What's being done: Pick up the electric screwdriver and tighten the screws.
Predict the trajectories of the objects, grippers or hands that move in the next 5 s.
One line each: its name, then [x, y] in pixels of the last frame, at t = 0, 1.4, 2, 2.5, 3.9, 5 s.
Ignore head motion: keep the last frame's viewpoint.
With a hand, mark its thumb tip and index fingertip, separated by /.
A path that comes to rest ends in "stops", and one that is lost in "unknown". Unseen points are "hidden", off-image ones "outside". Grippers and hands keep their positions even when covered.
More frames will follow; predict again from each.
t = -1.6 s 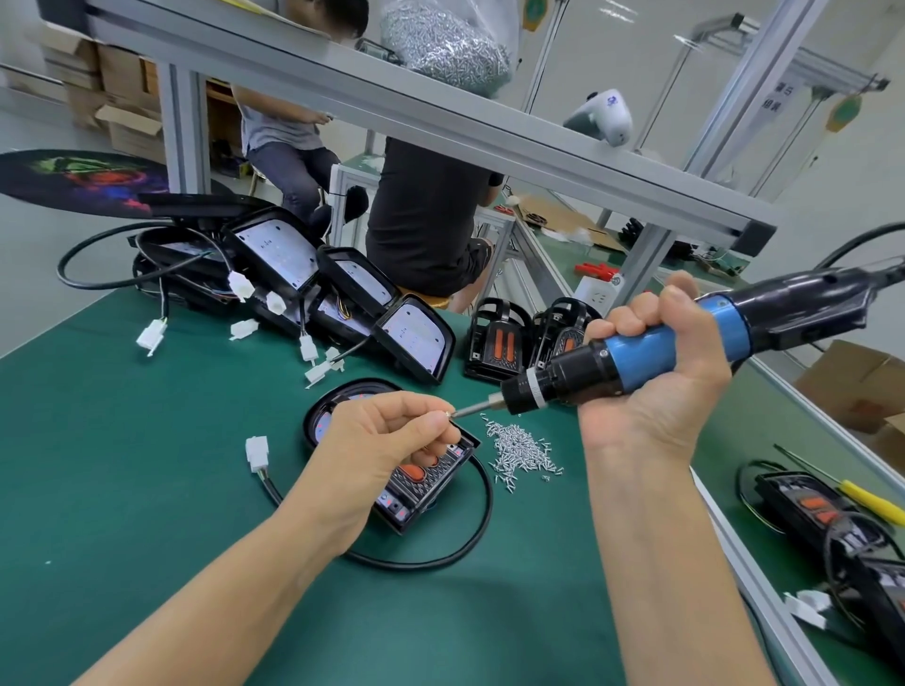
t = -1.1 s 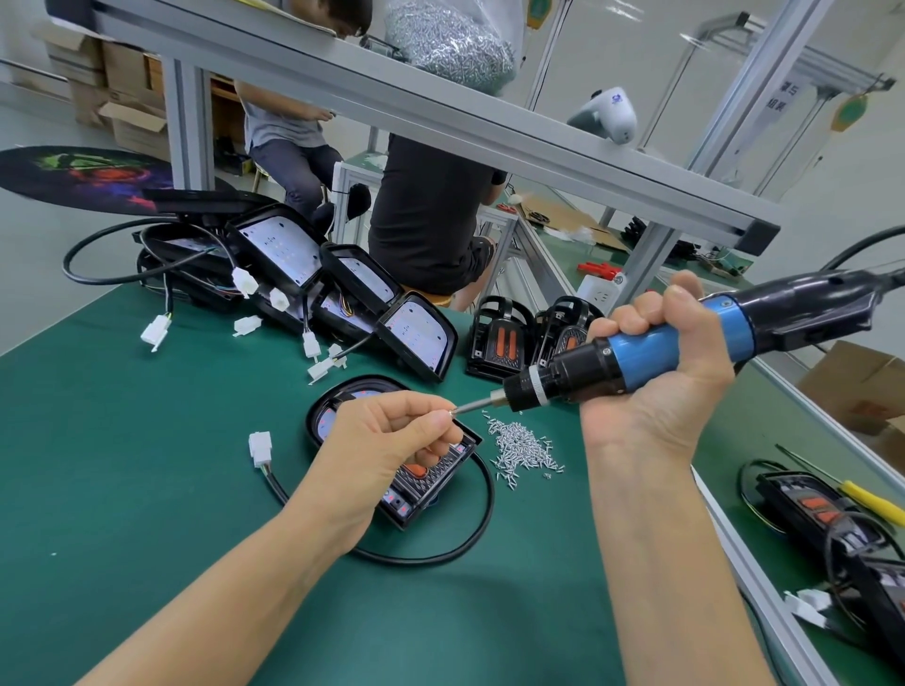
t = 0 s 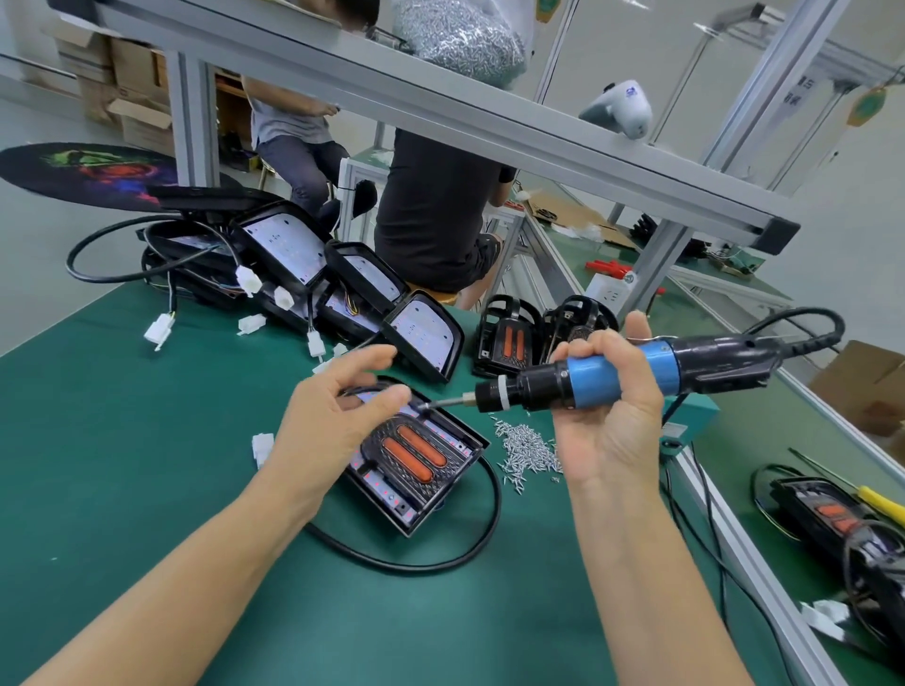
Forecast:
blue and black electric screwdriver: [625, 373] [611, 379] [584, 378] [568, 380] [577, 377] [734, 482]
small silver screw: [426, 407] [469, 449] hidden hidden hidden hidden
left hand: [407, 395]/[398, 356] [420, 449]/[352, 352] [419, 451]/[356, 365] [421, 451]/[355, 368] [417, 451]/[348, 371] [473, 415]/[476, 400]
right hand: [584, 332]/[625, 308] [555, 365]/[589, 325] [534, 361]/[572, 334] [518, 370]/[556, 357] [529, 361]/[558, 353] [698, 436]/[752, 426]

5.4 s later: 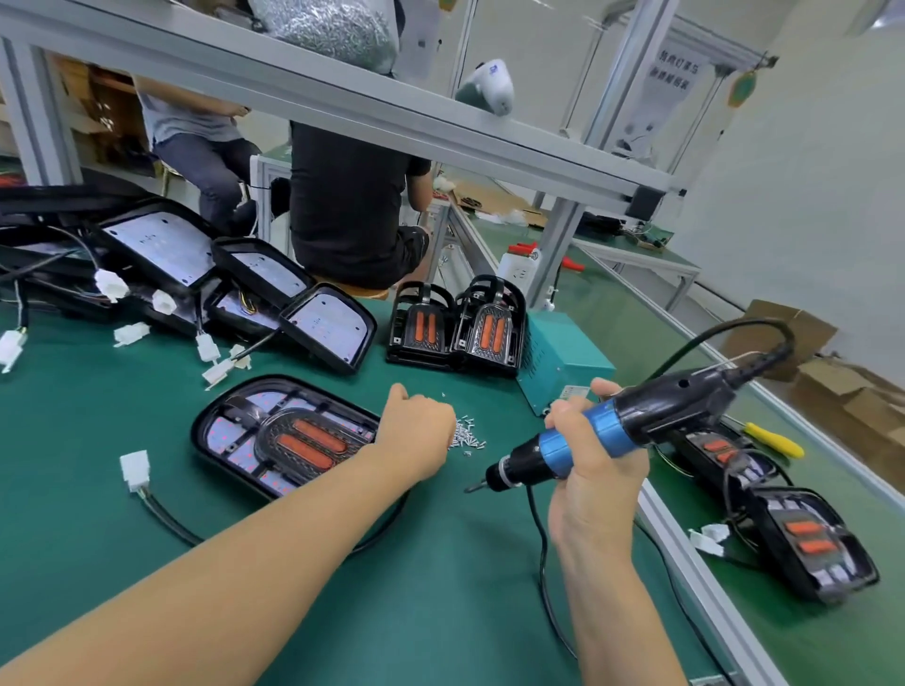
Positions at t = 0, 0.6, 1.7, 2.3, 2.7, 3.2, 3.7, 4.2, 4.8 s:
blue and black electric screwdriver: [594, 434] [595, 443] [573, 364] [505, 327] [491, 325] [484, 326] [448, 321] [398, 312] [364, 318]
small silver screw: hidden hidden hidden [295, 379] [282, 379] [280, 382] [261, 376] [253, 382] [250, 405]
left hand: [428, 432]/[446, 441] [421, 442]/[439, 452] [341, 392]/[347, 385] [296, 388]/[306, 389] [281, 377]/[288, 379] [280, 388]/[289, 385] [259, 381]/[271, 375] [220, 377]/[229, 378] [248, 388]/[255, 395]
right hand: [552, 402]/[592, 384] [558, 411]/[597, 391] [543, 319]/[579, 308] [466, 284]/[505, 267] [453, 284]/[489, 267] [443, 284]/[479, 265] [411, 284]/[449, 267] [359, 286]/[391, 266] [319, 300]/[350, 284]

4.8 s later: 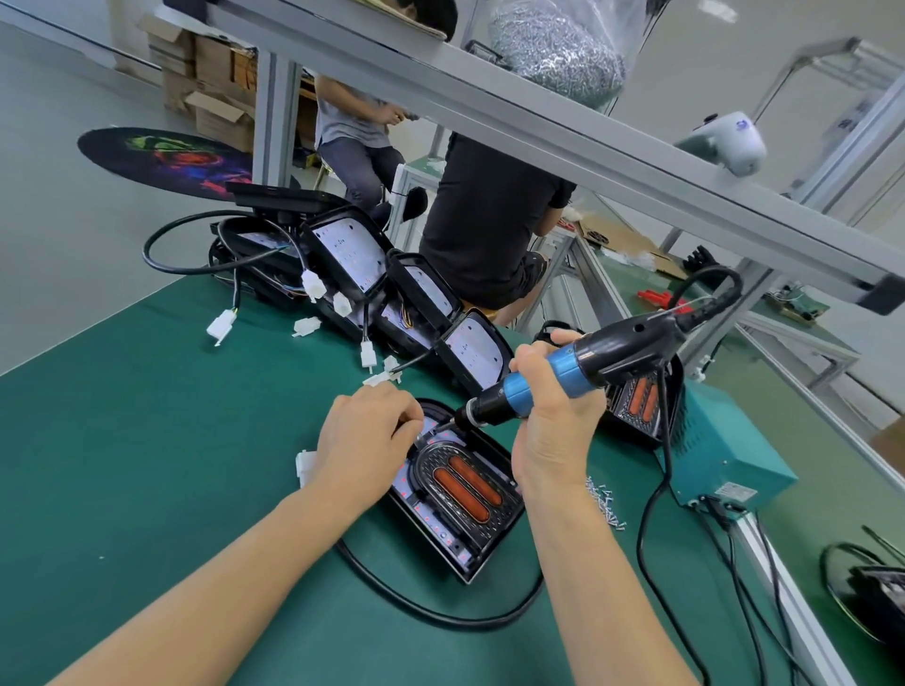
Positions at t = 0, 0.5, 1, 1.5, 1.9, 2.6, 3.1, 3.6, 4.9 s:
blue and black electric screwdriver: [557, 375] [550, 380] [750, 532] [806, 632] [819, 638] [887, 616] [792, 531] [757, 514] [633, 499]
small silver screw: hidden hidden hidden hidden hidden hidden [493, 481] [476, 481] [469, 565]
left hand: [414, 412]/[419, 420] [413, 414]/[419, 421] [464, 414]/[474, 423] [550, 447]/[560, 457] [533, 459]/[552, 471] [553, 484]/[561, 492] [486, 482]/[495, 492] [470, 477]/[478, 491] [436, 497]/[436, 510]
right hand: [514, 346]/[548, 336] [511, 349]/[544, 341] [731, 488]/[762, 494] [778, 568]/[833, 579] [790, 573]/[847, 584] [851, 543]/outside [753, 464]/[811, 456] [717, 450]/[768, 439] [571, 463]/[617, 461]

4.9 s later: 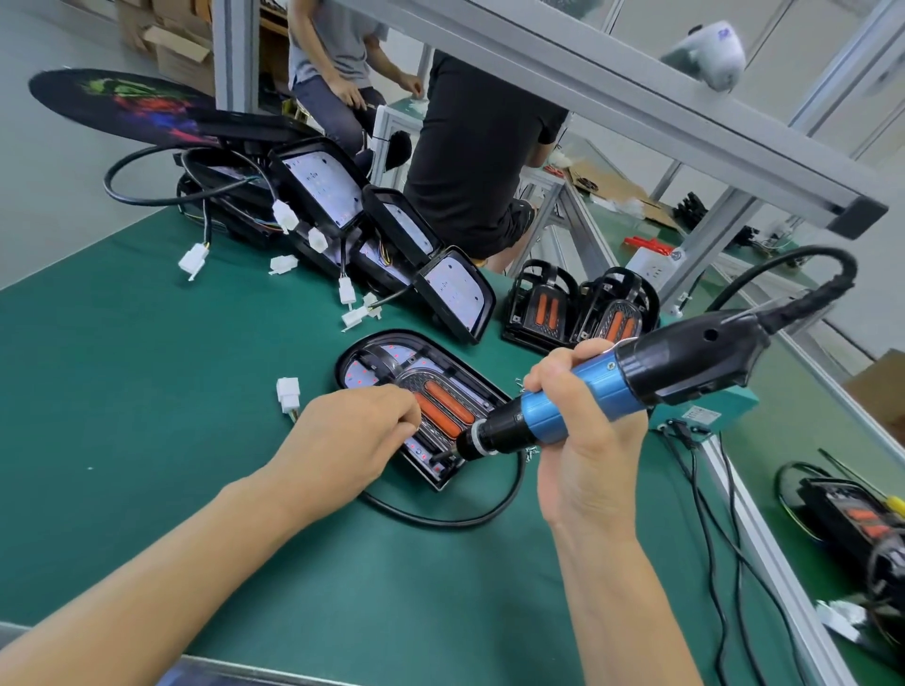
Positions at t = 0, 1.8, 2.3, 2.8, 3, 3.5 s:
blue and black electric screwdriver: [588, 393] [722, 447] [726, 440] [673, 405] [658, 404] [678, 402]
left hand: [412, 412]/[412, 424] [512, 406]/[522, 411] [508, 407]/[523, 404] [503, 401]/[523, 398] [513, 408]/[524, 404] [524, 403]/[529, 399]
right hand: [534, 366]/[574, 358] [696, 401]/[735, 406] [704, 392]/[708, 394] [655, 367]/[695, 371] [639, 367]/[679, 371] [660, 363]/[700, 367]

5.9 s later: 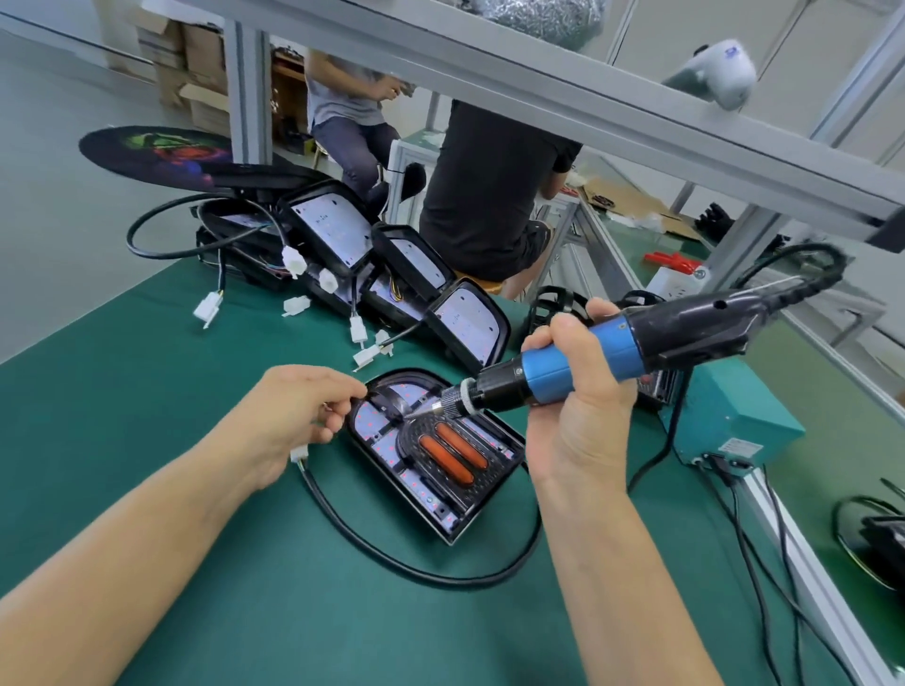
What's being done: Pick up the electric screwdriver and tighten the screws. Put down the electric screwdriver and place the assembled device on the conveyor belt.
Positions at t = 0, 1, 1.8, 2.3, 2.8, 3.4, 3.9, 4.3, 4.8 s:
blue and black electric screwdriver: [587, 359] [488, 360] [807, 405] [727, 534] [693, 550] [698, 534] stops
black lamp assembly with orange reflectors and cable: [436, 447] [436, 447] [436, 447] [436, 447] [436, 447] [434, 445] [435, 444] [444, 436] [466, 413]
small silver screw: [407, 416] [365, 440] hidden hidden hidden hidden hidden hidden hidden
left hand: [352, 395]/[365, 398] [352, 405]/[324, 429] [363, 403]/[327, 432] [352, 406]/[326, 426] [349, 402]/[335, 415] [340, 456]/[289, 488] [346, 402]/[341, 429] [346, 384]/[355, 416] [421, 353]/[421, 369]
right hand: [539, 322]/[578, 311] [455, 335]/[486, 328] [737, 345]/[779, 353] [669, 500]/[723, 506] [638, 459]/[679, 461] [460, 421]/[493, 434] [459, 419]/[489, 408] [476, 409]/[495, 430] [478, 421]/[481, 391]

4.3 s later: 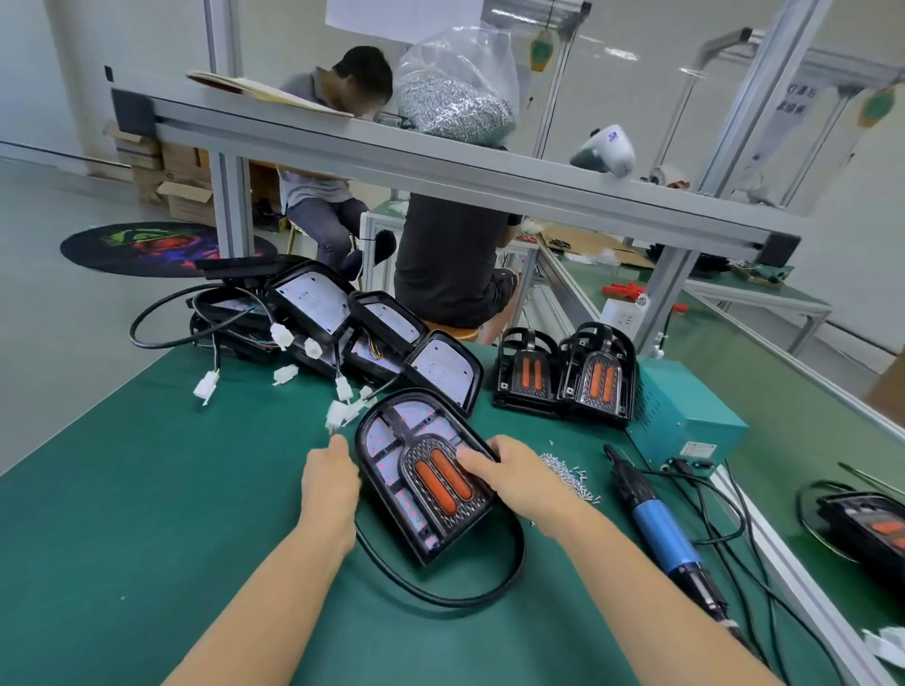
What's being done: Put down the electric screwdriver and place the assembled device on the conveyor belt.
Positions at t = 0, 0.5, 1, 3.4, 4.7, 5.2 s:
black lamp assembly with orange reflectors and cable: [428, 472] [444, 448] [466, 411] [517, 413] outside outside
left hand: [338, 438]/[348, 466] [401, 401]/[402, 415] [430, 378]/[451, 401] [468, 347]/[509, 375] [789, 518]/[782, 461] [847, 536]/[879, 481]
right hand: [455, 444]/[474, 462] [455, 453]/[457, 428] [484, 434]/[481, 422] [532, 420]/[506, 425] outside outside

